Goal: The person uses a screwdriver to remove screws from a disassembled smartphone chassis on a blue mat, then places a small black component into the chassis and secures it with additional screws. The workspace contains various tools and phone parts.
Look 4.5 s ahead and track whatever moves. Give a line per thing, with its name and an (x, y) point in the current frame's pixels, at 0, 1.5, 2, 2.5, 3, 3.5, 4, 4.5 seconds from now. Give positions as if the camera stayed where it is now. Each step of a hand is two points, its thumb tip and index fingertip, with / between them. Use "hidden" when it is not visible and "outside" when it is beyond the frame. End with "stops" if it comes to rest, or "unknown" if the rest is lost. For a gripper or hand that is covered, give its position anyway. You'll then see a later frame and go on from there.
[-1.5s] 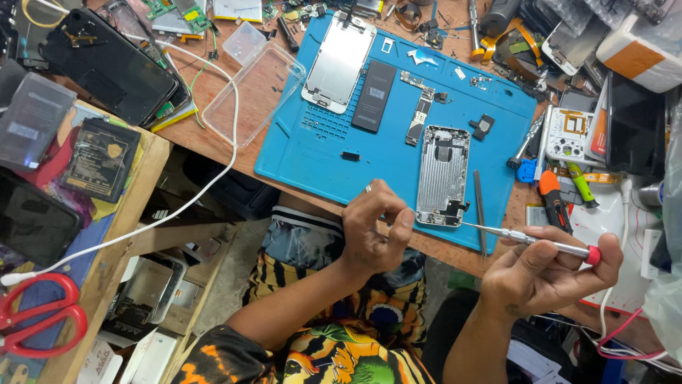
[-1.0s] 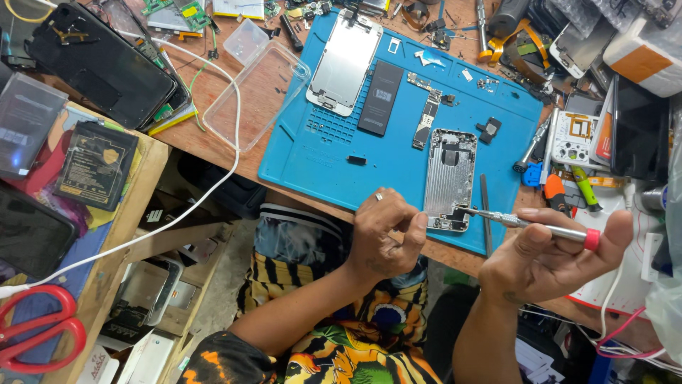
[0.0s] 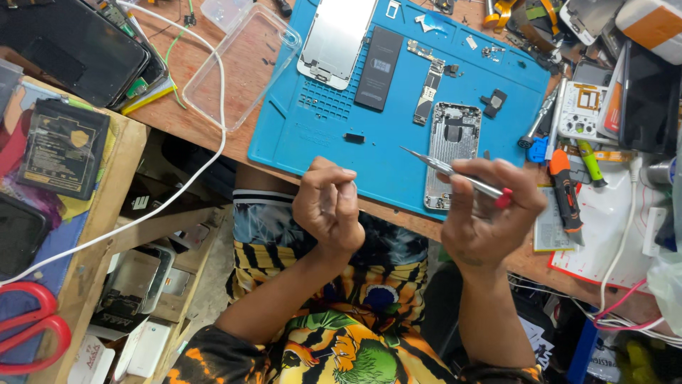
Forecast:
silver screwdriver with red cap: (462, 178) (462, 151) (465, 149) (458, 149) (435, 148) (487, 178) (519, 205) (528, 205)
right hand: (457, 183)/(505, 169) (462, 153)/(495, 135) (464, 152)/(500, 131) (458, 149)/(491, 134) (434, 148)/(465, 131) (502, 180)/(539, 166) (537, 207)/(576, 198) (545, 206)/(581, 189)

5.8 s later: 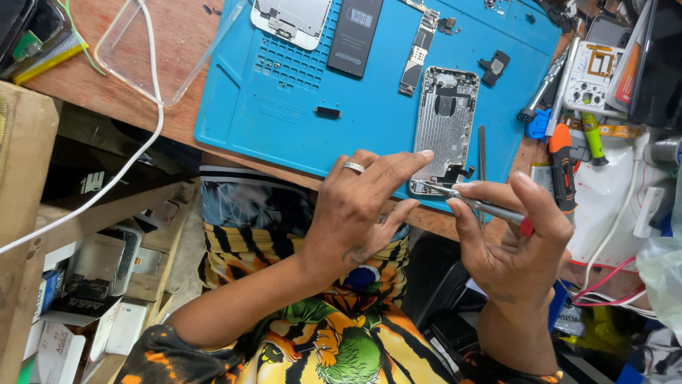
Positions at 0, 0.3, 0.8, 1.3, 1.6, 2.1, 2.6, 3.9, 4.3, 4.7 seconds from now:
silver screwdriver with red cap: (477, 205) (474, 202) (474, 203) (498, 190) (493, 190) (491, 190) (490, 191) (451, 198) stops
left hand: (414, 205)/(428, 151) (413, 200)/(427, 151) (413, 199)/(425, 152) (414, 197)/(419, 164) (415, 198)/(418, 163) (415, 198)/(419, 162) (414, 196)/(418, 163) (410, 197)/(413, 164) stops
right hand: (452, 203)/(523, 180) (448, 202)/(511, 176) (451, 203)/(517, 176) (486, 184)/(555, 166) (479, 182)/(541, 167) (476, 182)/(538, 167) (472, 185)/(538, 170) (434, 190)/(465, 156) (430, 197)/(461, 185) (429, 193)/(468, 186)

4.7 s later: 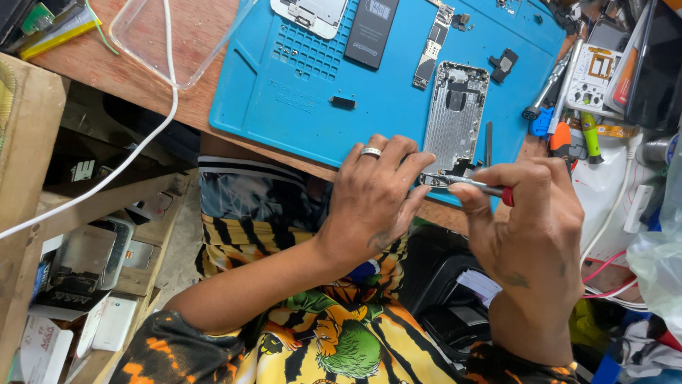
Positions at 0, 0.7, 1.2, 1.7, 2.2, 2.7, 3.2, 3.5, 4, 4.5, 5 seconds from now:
silver screwdriver with red cap: (474, 186) (472, 192) (562, 210) (571, 209) (570, 208) (563, 207) (562, 208) (560, 208) (557, 208) (559, 208) (603, 240)
small black rectangular component: (343, 102) (343, 102) (350, 97) (348, 99) (370, 119) (441, 169) (437, 165) (437, 166) (439, 169) stops
left hand: (424, 190)/(428, 156) (422, 192)/(428, 159) (352, 106)/(351, 98) (352, 103)/(352, 95) (377, 126)/(377, 116) (451, 175)/(453, 164) (448, 172)/(444, 161) (452, 169)/(444, 163) (454, 165)/(441, 165) (450, 153)/(438, 153) (431, 192)/(437, 152)
right hand: (448, 184)/(490, 176) (452, 191)/(492, 182) (555, 200)/(604, 216) (575, 203)/(615, 213) (571, 203)/(606, 212) (567, 203)/(600, 210) (567, 205)/(599, 211) (565, 206)/(596, 211) (563, 205)/(594, 210) (568, 206)/(599, 209) (559, 221)/(606, 199)

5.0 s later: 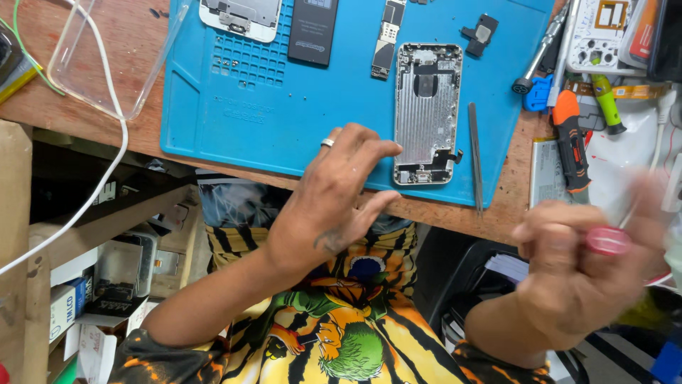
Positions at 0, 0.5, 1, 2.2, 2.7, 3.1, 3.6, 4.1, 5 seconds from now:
silver screwdriver with red cap: (597, 239) (430, 192) (439, 192) (617, 246) (510, 204) (368, 144) (366, 133) (409, 140) (410, 143)
left hand: (395, 194)/(395, 150) (396, 188)/(394, 150) (397, 186)/(405, 151) (401, 189)/(403, 171) (339, 193)/(331, 188) (270, 145)/(256, 141) (282, 142)/(265, 133) (318, 146)/(303, 123) (318, 149)/(305, 140)
right hand: (544, 218)/(598, 188) (419, 191)/(421, 162) (425, 189)/(433, 160) (628, 262)/(608, 220) (503, 204)/(561, 202) (357, 148)/(395, 145) (358, 134)/(397, 130) (407, 137)/(458, 117) (408, 139)/(460, 118)

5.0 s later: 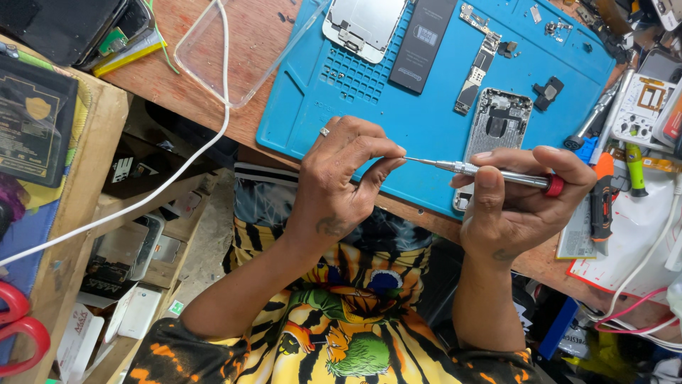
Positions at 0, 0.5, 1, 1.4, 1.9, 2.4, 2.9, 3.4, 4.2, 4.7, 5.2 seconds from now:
silver screwdriver with red cap: (488, 173) (489, 175) (488, 174) (490, 174) (487, 173) (506, 180) (556, 228) (552, 227) (546, 222) (528, 221) (522, 215)
left hand: (400, 163)/(396, 153) (401, 163)/(395, 156) (400, 164)/(395, 159) (401, 164)/(395, 159) (399, 164)/(394, 158) (404, 167)/(400, 144) (467, 228)/(469, 199) (464, 222)/(470, 200) (465, 221)/(469, 200) (462, 221)/(466, 200) (459, 221)/(463, 200)
right hand: (491, 169)/(539, 159) (490, 170)/(541, 163) (490, 169)/(539, 163) (492, 169)/(539, 162) (482, 171)/(539, 160) (506, 179)/(566, 167) (538, 227)/(608, 223) (529, 219)/(594, 217) (517, 210)/(580, 199) (506, 220)/(534, 194) (497, 216)/(536, 194)

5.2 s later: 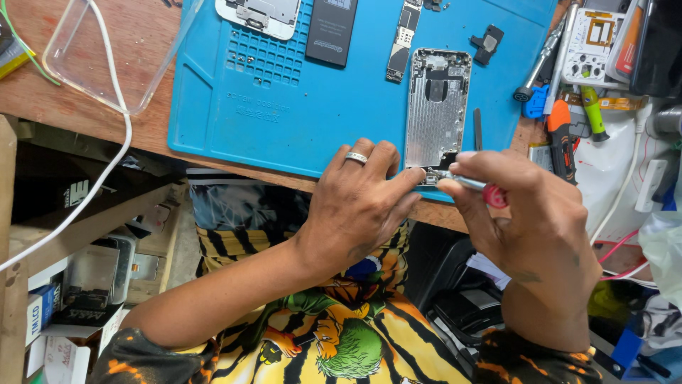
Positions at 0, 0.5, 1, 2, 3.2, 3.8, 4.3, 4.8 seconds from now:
silver screwdriver with red cap: (468, 182) (491, 189) (483, 181) (504, 181) (462, 133) (466, 149) (472, 158) (472, 160)
left hand: (414, 197)/(415, 174) (415, 197)/(415, 174) (415, 198)/(414, 175) (412, 203)/(409, 169) (370, 154)/(359, 144) (368, 154)/(368, 144) (364, 162)/(369, 153) (366, 167)/(372, 157)
right hand: (445, 187)/(477, 158) (460, 177)/(490, 160) (458, 179)/(498, 171) (466, 175)/(542, 169) (448, 136)/(509, 128) (450, 152)/(511, 147) (459, 161)/(523, 149) (462, 164)/(519, 151)

